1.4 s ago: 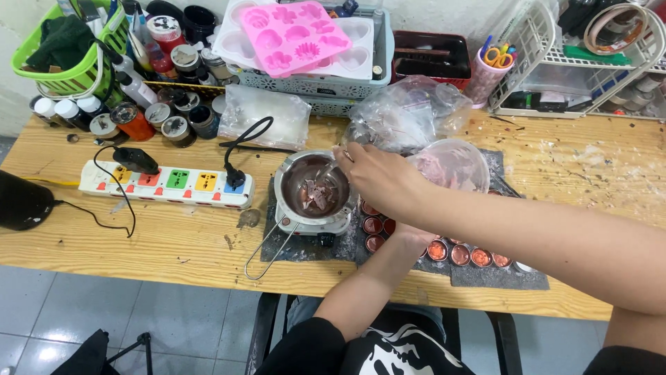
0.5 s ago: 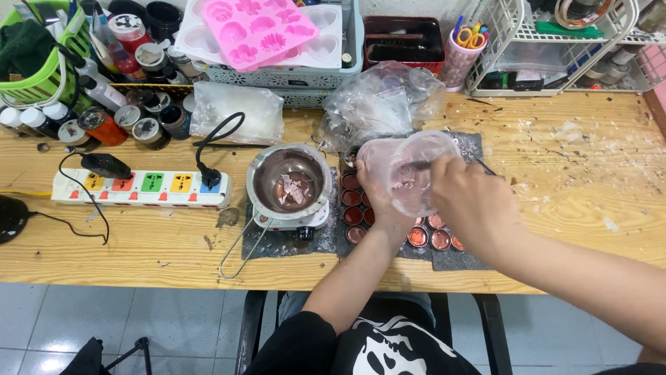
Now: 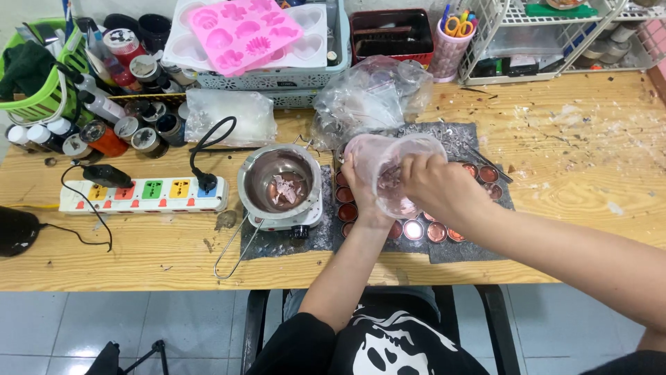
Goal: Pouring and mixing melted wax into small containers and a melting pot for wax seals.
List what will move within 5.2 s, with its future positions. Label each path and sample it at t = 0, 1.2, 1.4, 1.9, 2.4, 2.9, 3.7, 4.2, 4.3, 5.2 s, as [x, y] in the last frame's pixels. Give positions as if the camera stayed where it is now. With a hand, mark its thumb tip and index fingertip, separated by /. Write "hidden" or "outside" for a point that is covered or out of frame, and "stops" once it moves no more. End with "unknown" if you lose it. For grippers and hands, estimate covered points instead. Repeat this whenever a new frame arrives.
clear plastic cup with pink wax: [393, 172] [404, 177] [400, 173] [407, 169] [401, 174] [397, 153] [176, 147] [197, 121] [212, 114] [282, 80]
metal spoon: [393, 177] hidden hidden hidden hidden [426, 165] [291, 166] [306, 173] stops
left hand: [348, 156]/[375, 144] [363, 165]/[401, 148] [360, 164]/[399, 145] [358, 154]/[396, 143] [362, 159]/[396, 147] [341, 147]/[376, 126] [102, 187]/[129, 147] [129, 151]/[169, 122] [143, 141]/[182, 115] [216, 169]/[217, 135]
right hand: [428, 174]/[427, 167] [433, 182]/[433, 181] [434, 182]/[432, 181] [433, 174]/[439, 160] [434, 194]/[435, 191] [432, 169]/[437, 182] [318, 154]/[324, 152] [314, 146]/[306, 133] [304, 147]/[279, 94] [279, 96]/[268, 17]

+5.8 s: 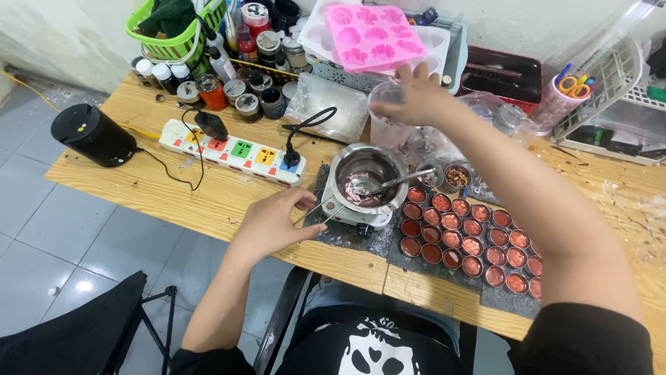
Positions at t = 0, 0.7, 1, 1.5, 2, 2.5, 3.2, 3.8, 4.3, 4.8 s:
metal spoon: [395, 182] [386, 176] [386, 175] [379, 180] [385, 172] [373, 179] [381, 177] [380, 176] [387, 176] [378, 173]
left hand: [323, 230]/[311, 201] [329, 207]/[313, 201] [326, 212]/[310, 209] [330, 209]/[314, 207] [330, 211]/[318, 207] [331, 209]/[319, 204] [327, 205]/[317, 185] stops
right hand: [372, 112]/[398, 72] [406, 172]/[404, 167] [404, 176]/[396, 168] [401, 175]/[392, 172] [399, 173]/[395, 168] [397, 174]/[391, 172] [404, 170]/[397, 171] [407, 166]/[411, 165] [399, 177]/[399, 175] [391, 179]/[390, 174]

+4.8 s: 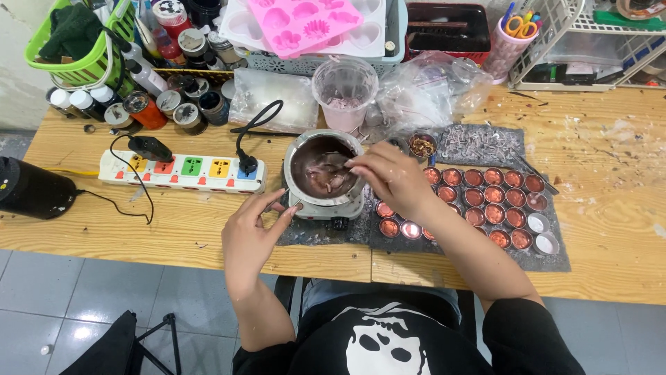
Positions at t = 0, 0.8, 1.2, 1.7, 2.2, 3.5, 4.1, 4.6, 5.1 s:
metal spoon: [341, 166] [351, 148] [353, 164] [345, 175] [343, 166] [338, 176] [341, 164] [337, 175] [350, 158]
right hand: [357, 169]/[354, 163] [384, 158]/[376, 151] [369, 172]/[364, 163] [370, 166]/[366, 164] [364, 165]/[363, 158] [363, 171]/[357, 166] [362, 169]/[357, 163] [364, 171]/[359, 166] [370, 155]/[364, 155]

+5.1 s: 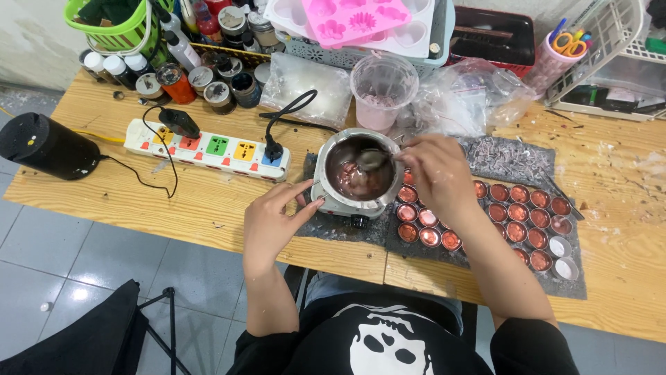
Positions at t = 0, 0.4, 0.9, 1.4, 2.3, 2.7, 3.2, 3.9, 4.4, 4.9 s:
metal spoon: [385, 157] [374, 163] [373, 178] [382, 171] [376, 179] [388, 160] [379, 167] [381, 172] [388, 160] [381, 180]
right hand: [406, 157]/[400, 156] [397, 165]/[392, 160] [394, 178]/[391, 172] [408, 164]/[403, 166] [402, 176]/[395, 172] [402, 168]/[402, 162] [400, 166]/[398, 162] [405, 169]/[403, 162] [418, 162]/[415, 159] [402, 178]/[398, 177]

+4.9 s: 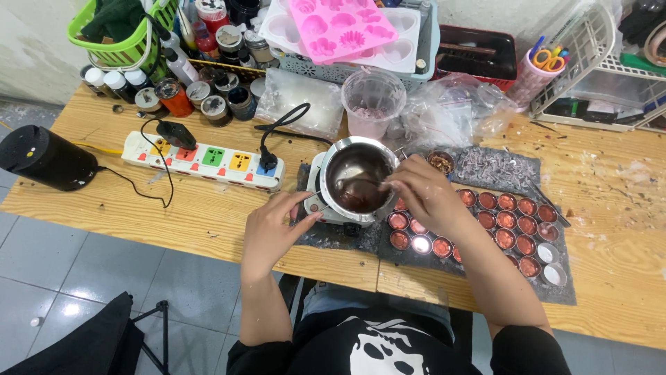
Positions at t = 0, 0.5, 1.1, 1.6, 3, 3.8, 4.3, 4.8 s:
metal spoon: [373, 186] [375, 179] [386, 163] [379, 185] [377, 176] [376, 191] [378, 179] [381, 188]
right hand: [393, 185]/[389, 184] [396, 182]/[395, 177] [410, 171]/[410, 166] [405, 163]/[398, 173] [395, 179]/[396, 178] [395, 182]/[396, 179] [394, 184]/[397, 180] [395, 191]/[400, 188]

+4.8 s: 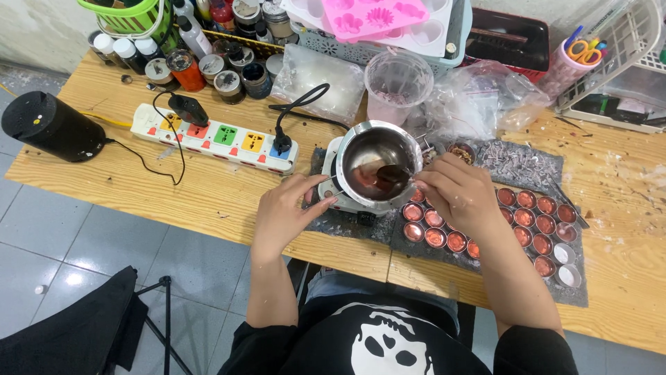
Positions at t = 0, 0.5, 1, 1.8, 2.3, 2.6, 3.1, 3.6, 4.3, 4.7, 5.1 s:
metal spoon: [401, 177] [393, 172] [392, 160] [383, 169] [387, 178] [373, 181] [381, 184] [398, 175] [394, 176] [397, 169] [399, 176]
steel melting pot with wire handle: [379, 164] [377, 165] [368, 167] [367, 168] [366, 168] [363, 168] [363, 170] [362, 171] [369, 171] stops
left hand: [334, 202]/[326, 176] [334, 202]/[327, 177] [326, 204]/[316, 182] [326, 204]/[317, 181] [324, 205]/[315, 179] [319, 206]/[314, 180] [320, 207]/[313, 182] [321, 209]/[310, 184] [327, 210]/[307, 198] stops
right hand: [415, 182]/[421, 178] [406, 188]/[411, 180] [412, 176]/[416, 171] [408, 173]/[402, 168] [413, 171]/[411, 168] [393, 190]/[394, 180] [397, 194]/[396, 184] [411, 176]/[412, 172] [409, 183]/[413, 178] [417, 178]/[418, 172] [421, 175]/[424, 172]

